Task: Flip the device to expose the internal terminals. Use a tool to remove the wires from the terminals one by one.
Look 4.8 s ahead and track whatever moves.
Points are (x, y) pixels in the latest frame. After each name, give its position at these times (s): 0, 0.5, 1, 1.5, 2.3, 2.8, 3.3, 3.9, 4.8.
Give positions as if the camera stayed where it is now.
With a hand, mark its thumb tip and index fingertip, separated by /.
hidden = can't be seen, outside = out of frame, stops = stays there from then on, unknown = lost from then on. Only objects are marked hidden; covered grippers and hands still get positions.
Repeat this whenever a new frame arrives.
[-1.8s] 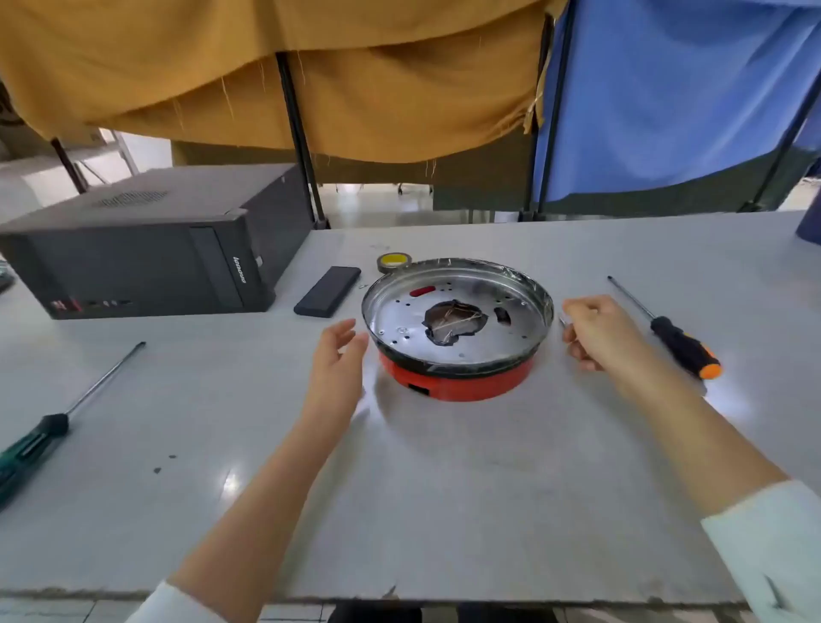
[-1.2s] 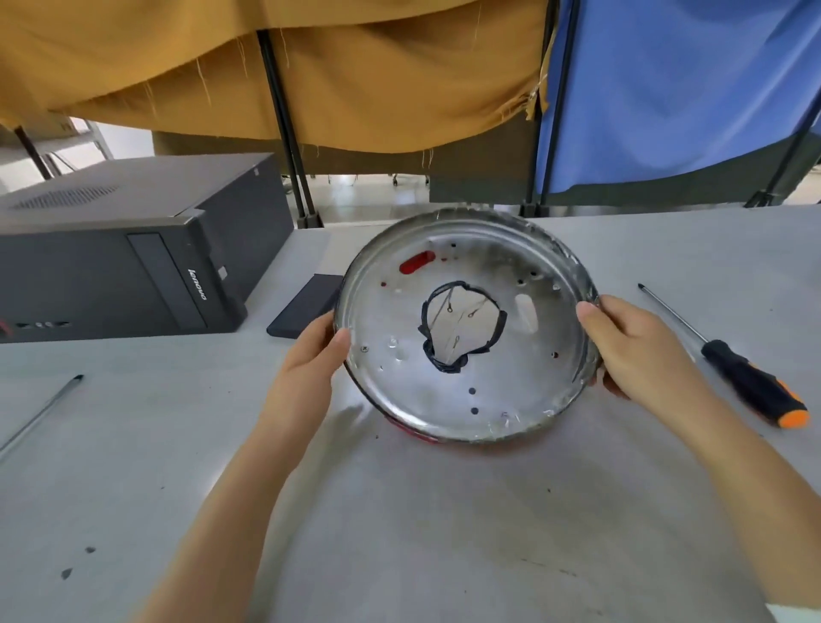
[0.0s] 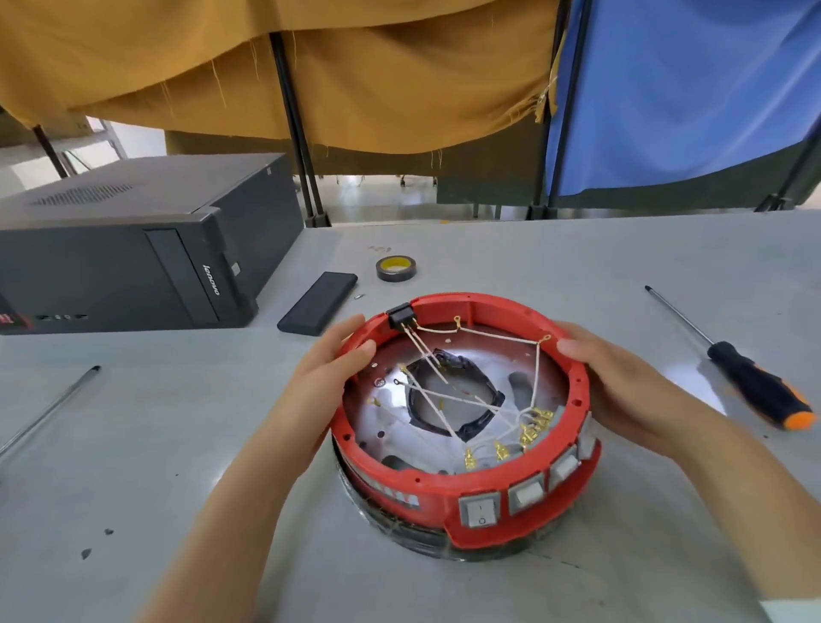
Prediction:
round red and metal appliance base: (462, 414) (460, 427) (458, 428) (459, 431) (469, 451) (464, 467) (485, 480) (479, 494) (489, 496)
slim silver precision screwdriver: hidden (598, 344) (612, 358) (580, 341) (592, 359) (580, 345) (582, 348) (581, 311) (500, 311)
left hand: (373, 345)/(379, 318) (355, 386)/(375, 327) (362, 375)/(378, 327) (396, 311)/(404, 292) (358, 360)/(351, 340) (430, 329)/(445, 320) (368, 366)/(370, 330) (433, 358)/(451, 344) (443, 342)/(447, 347)
right hand: (545, 345)/(515, 330) (595, 348)/(596, 341) (608, 352)/(609, 360) (540, 354)/(551, 352) (545, 370)/(544, 359) (541, 355)/(534, 343) (539, 365)/(534, 352) (552, 319)/(542, 303) (492, 305)/(477, 314)

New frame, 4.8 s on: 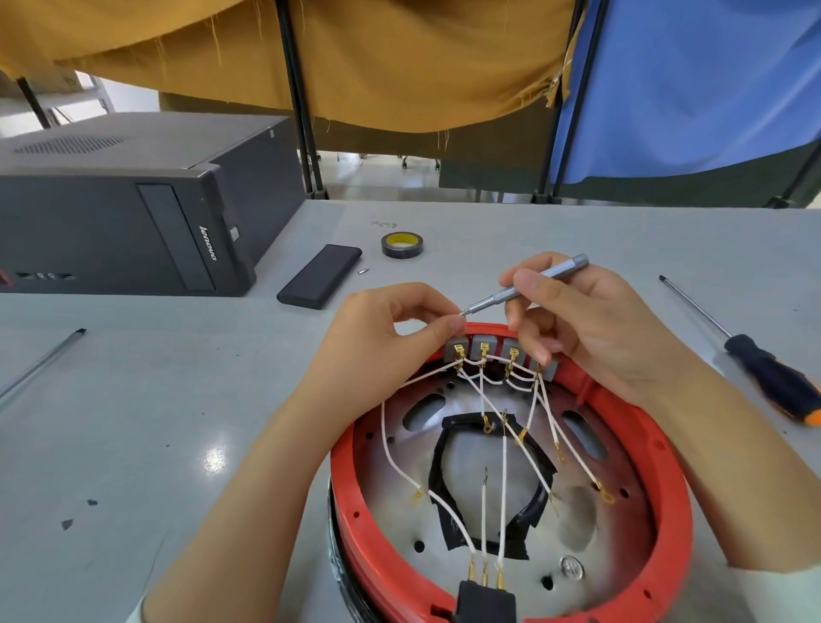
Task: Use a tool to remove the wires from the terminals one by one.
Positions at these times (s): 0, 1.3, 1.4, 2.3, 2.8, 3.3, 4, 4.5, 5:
slim silver precision screwdriver: (527, 285) (503, 308) (500, 305) (488, 290) (475, 286) (483, 294) (482, 293) (475, 293) (471, 285)
left hand: (462, 318)/(465, 323) (453, 348)/(459, 324) (452, 346)/(461, 324) (442, 343)/(458, 321) stops
right hand: (521, 278)/(501, 289) (478, 305)/(487, 318) (473, 302)/(479, 315) (464, 281)/(468, 305) (449, 279)/(457, 298) (464, 286)/(468, 306) (465, 284)/(463, 306) (459, 288)/(458, 305) (447, 276)/(449, 302)

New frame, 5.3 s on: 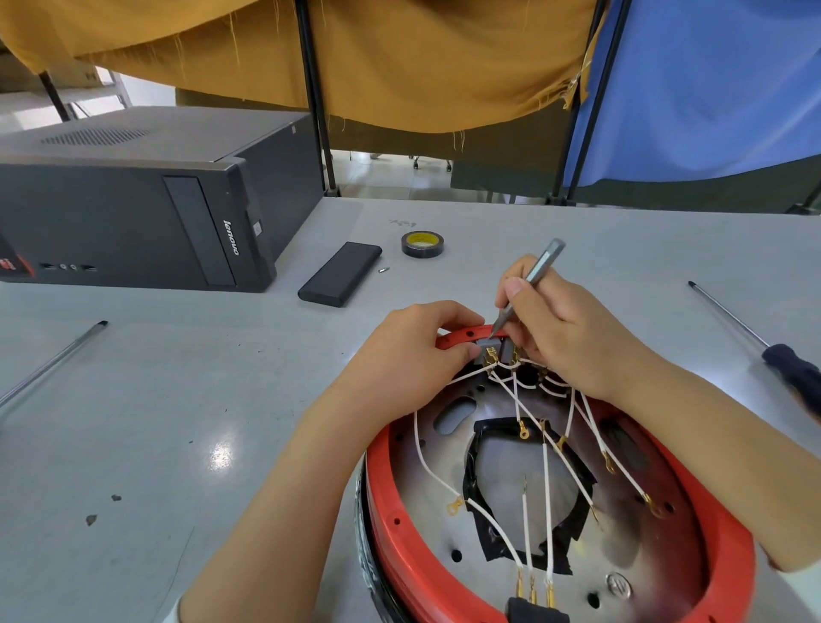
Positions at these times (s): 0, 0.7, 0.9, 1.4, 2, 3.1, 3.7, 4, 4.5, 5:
slim silver precision screwdriver: (527, 285) (515, 292) (511, 285) (517, 297) (515, 288) (525, 290) (513, 285) (506, 285) (509, 285) (518, 283)
right hand: (503, 278)/(498, 305) (496, 285)/(493, 310) (487, 278)/(491, 304) (493, 295)/(496, 315) (490, 284)/(492, 310) (500, 283)/(492, 310) (490, 275)/(487, 309) (485, 274)/(482, 310) (485, 275)/(485, 310) (496, 273)/(493, 307)

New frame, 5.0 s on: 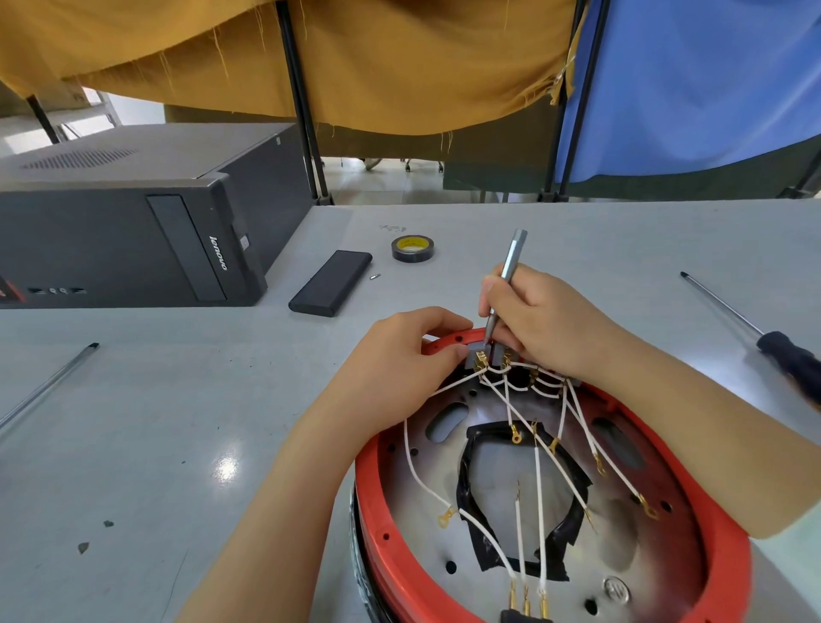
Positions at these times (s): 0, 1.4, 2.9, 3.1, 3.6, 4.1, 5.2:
slim silver precision screwdriver: (504, 285) (546, 280) (514, 290) (507, 293) (499, 286) (506, 287) (529, 294)
left hand: (465, 342)/(478, 323) (446, 343)/(460, 331) (448, 326)/(472, 326) stops
right hand: (481, 276)/(480, 310) (514, 274)/(513, 298) (488, 286)/(488, 306) (484, 290)/(483, 306) (472, 276)/(475, 295) (482, 280)/(482, 301) (504, 288)/(503, 315)

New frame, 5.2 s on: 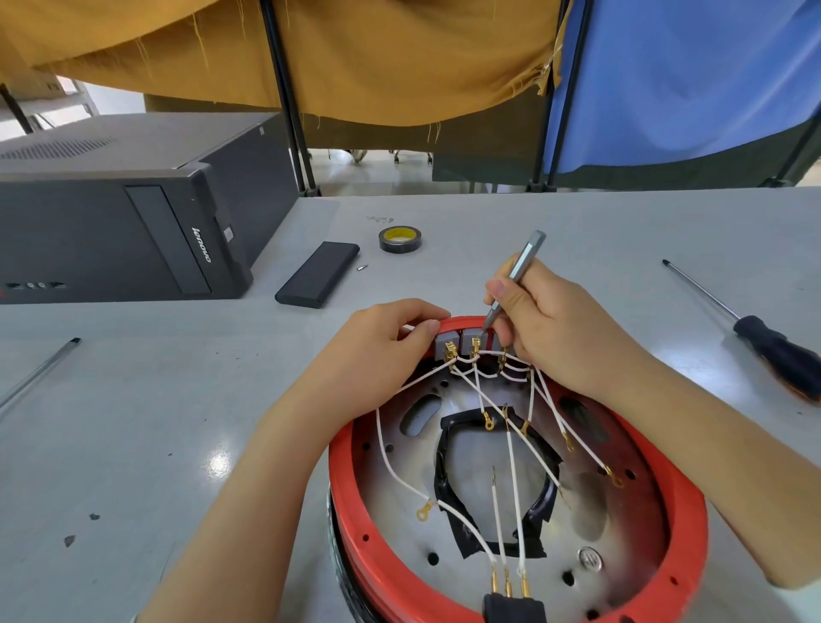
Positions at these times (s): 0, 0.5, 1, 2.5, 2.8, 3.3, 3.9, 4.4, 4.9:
slim silver precision screwdriver: (512, 281) (498, 290) (501, 276) (502, 280) (494, 286) (499, 275) (501, 277) (503, 273) (495, 286)
right hand: (488, 276)/(487, 302) (474, 290)/(474, 301) (477, 268)/(479, 294) (477, 276)/(480, 300) (472, 285)/(475, 300) (473, 261)/(477, 288) (477, 264)/(480, 292) (479, 266)/(478, 290) (471, 271)/(477, 304)

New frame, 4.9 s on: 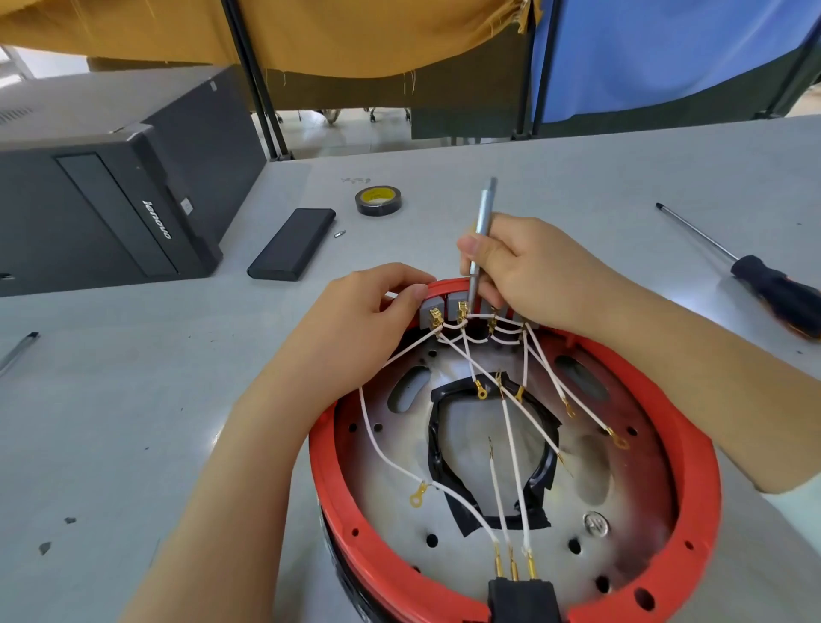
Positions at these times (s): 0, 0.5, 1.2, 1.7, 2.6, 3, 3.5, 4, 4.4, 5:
round red and metal appliance base: (508, 447) (503, 449) (508, 490) (510, 495) stops
slim silver precision screwdriver: (481, 241) (484, 229) (478, 241) (474, 267) (471, 265) (467, 256) (471, 256) (473, 254) (462, 254) (493, 224)
left hand: (422, 279)/(444, 282) (429, 283)/(446, 282) (445, 292)/(454, 309) (450, 291)/(472, 318) (455, 292)/(480, 321) (448, 291)/(476, 316) (450, 289)/(477, 316) (447, 290)/(470, 313) (454, 289)/(480, 318) (446, 290)/(458, 319)
right hand: (454, 226)/(462, 262) (457, 220)/(462, 252) (450, 231)/(451, 269) (448, 266)/(454, 295) (441, 268)/(448, 296) (437, 248)/(443, 292) (441, 253)/(444, 293) (443, 251)/(445, 289) (432, 248)/(438, 293) (463, 223)/(451, 260)

